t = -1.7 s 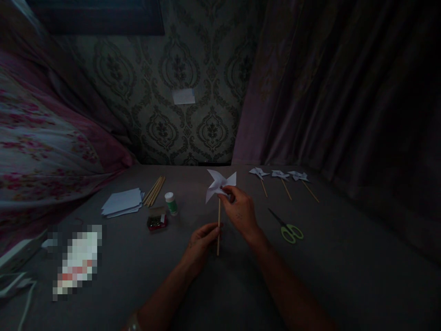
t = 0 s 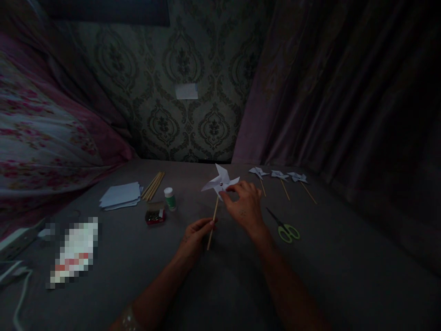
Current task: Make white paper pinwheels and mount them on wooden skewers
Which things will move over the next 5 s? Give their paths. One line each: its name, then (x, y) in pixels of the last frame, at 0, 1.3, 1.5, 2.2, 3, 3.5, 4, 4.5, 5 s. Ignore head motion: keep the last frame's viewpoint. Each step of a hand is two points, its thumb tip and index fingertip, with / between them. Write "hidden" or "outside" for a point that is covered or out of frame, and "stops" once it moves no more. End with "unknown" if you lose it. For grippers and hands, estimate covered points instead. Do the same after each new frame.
white paper pinwheel on wooden skewer: (220, 185) (224, 185) (221, 186) (227, 188) (212, 182) (195, 174) (209, 164) (217, 165) (230, 173)
left hand: (215, 221)/(215, 221) (218, 224)/(218, 223) (216, 222)/(217, 222) (216, 222)/(216, 224) (212, 219)/(214, 218) (198, 211)/(200, 208) (209, 219)/(211, 218) (213, 221)/(214, 222) (221, 229)/(221, 227)
right hand: (222, 192)/(226, 191) (224, 191)/(225, 196) (225, 190)/(227, 192) (239, 190)/(238, 189) (224, 188)/(225, 195) (193, 230)/(195, 236) (206, 212)/(208, 213) (206, 213)/(207, 219) (260, 180)/(257, 167)

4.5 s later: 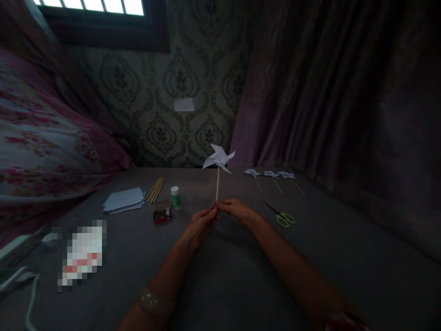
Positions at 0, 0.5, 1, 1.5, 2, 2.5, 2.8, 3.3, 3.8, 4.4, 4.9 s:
white paper pinwheel on wooden skewer: (219, 161) (231, 168) (233, 169) (237, 170) (238, 170) (239, 170) (238, 171) (217, 165) (217, 169) (230, 170) (234, 171)
left hand: (220, 209)/(220, 212) (228, 216)/(226, 217) (227, 217)/(227, 217) (227, 218)/(226, 219) (228, 218)/(227, 219) (228, 219)/(227, 220) (228, 218)/(228, 220) (223, 211)/(222, 212) (225, 214)/(223, 215) stops
right hand: (213, 203)/(213, 211) (256, 173)/(253, 162) (249, 191)/(240, 193) (256, 182)/(248, 182) (258, 177)/(249, 170) (262, 172)/(255, 161) (240, 218)/(228, 220) (219, 207)/(217, 208) (220, 207)/(218, 207) (241, 193)/(240, 193) (242, 187)/(242, 186)

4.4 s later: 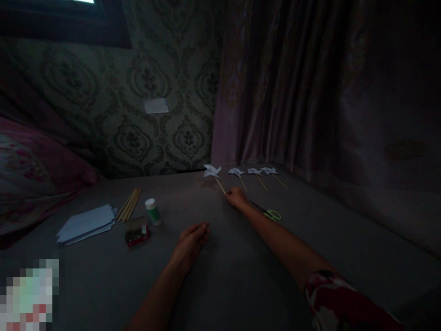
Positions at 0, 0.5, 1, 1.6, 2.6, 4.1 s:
left hand: (209, 225)/(208, 225) (209, 225)/(209, 225) (209, 225)/(208, 225) (209, 225)/(209, 225) (209, 225)/(209, 225) (149, 202)/(147, 211)
right hand: (227, 195)/(226, 196) (227, 189)/(227, 187) (225, 187)/(225, 186) (225, 189)/(224, 188) (225, 191)/(225, 191) (216, 230)/(213, 229)

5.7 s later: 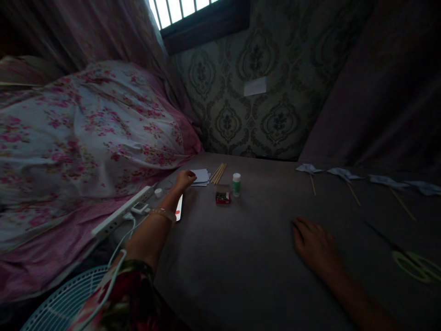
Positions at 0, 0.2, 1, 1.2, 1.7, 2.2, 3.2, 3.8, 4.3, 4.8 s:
white paper square: (199, 176) (199, 176) (199, 176) (202, 174) (202, 173) (198, 160) (290, 169) (317, 204) (323, 208) (319, 209)
left hand: (195, 178)/(196, 177) (200, 179)/(197, 175) (201, 182)/(196, 176) (201, 181)/(196, 176) (199, 175)/(196, 177) (190, 162)/(190, 161) (252, 171)/(256, 175) (276, 199)/(284, 193) (294, 204)/(279, 186) (299, 212)/(288, 216)
right hand: (296, 229)/(292, 222) (296, 229)/(292, 222) (296, 229)/(292, 222) (296, 229)/(291, 222) (296, 228)/(291, 222) (296, 226)/(290, 221) (296, 225)/(289, 221) (312, 214)/(303, 212) (318, 207)/(313, 210) (320, 209)/(315, 205)

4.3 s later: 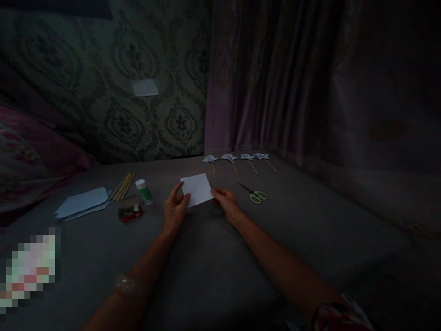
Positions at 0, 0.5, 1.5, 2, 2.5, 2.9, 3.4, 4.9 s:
white paper square: (197, 189) (199, 190) (186, 187) (185, 184) (168, 175) (171, 178) (178, 178) (177, 177)
green-handled scissors: (254, 194) (254, 194) (255, 196) (235, 169) (204, 199) (199, 216) stops
left hand: (193, 193)/(183, 183) (199, 198)/(195, 204) (191, 199)/(187, 201) (188, 194)/(185, 198) (176, 190)/(172, 194) (176, 191)/(173, 196) (183, 192)/(183, 196) (183, 193)/(184, 197)
right hand: (211, 189)/(210, 192) (214, 190)/(212, 188) (257, 200)/(262, 199) (236, 175)/(231, 179) (197, 199)/(203, 210) (189, 222)/(200, 223) stops

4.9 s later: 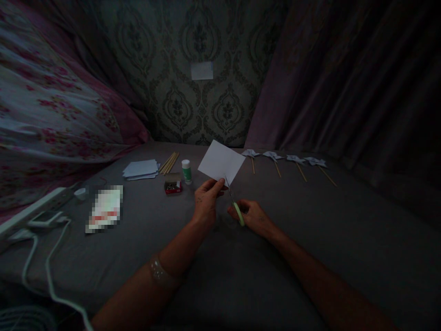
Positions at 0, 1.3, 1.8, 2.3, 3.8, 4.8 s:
white paper square: (221, 163) (221, 165) (228, 168) (228, 166) (229, 165) (231, 176)
green-handled scissors: (235, 206) (234, 204) (236, 202) (236, 201) (236, 201) (268, 182)
right hand: (225, 210)/(234, 216) (225, 210)/(235, 215) (227, 207)/(236, 214) (227, 206)/(237, 213) (227, 206)/(237, 213) (256, 182)/(257, 187)

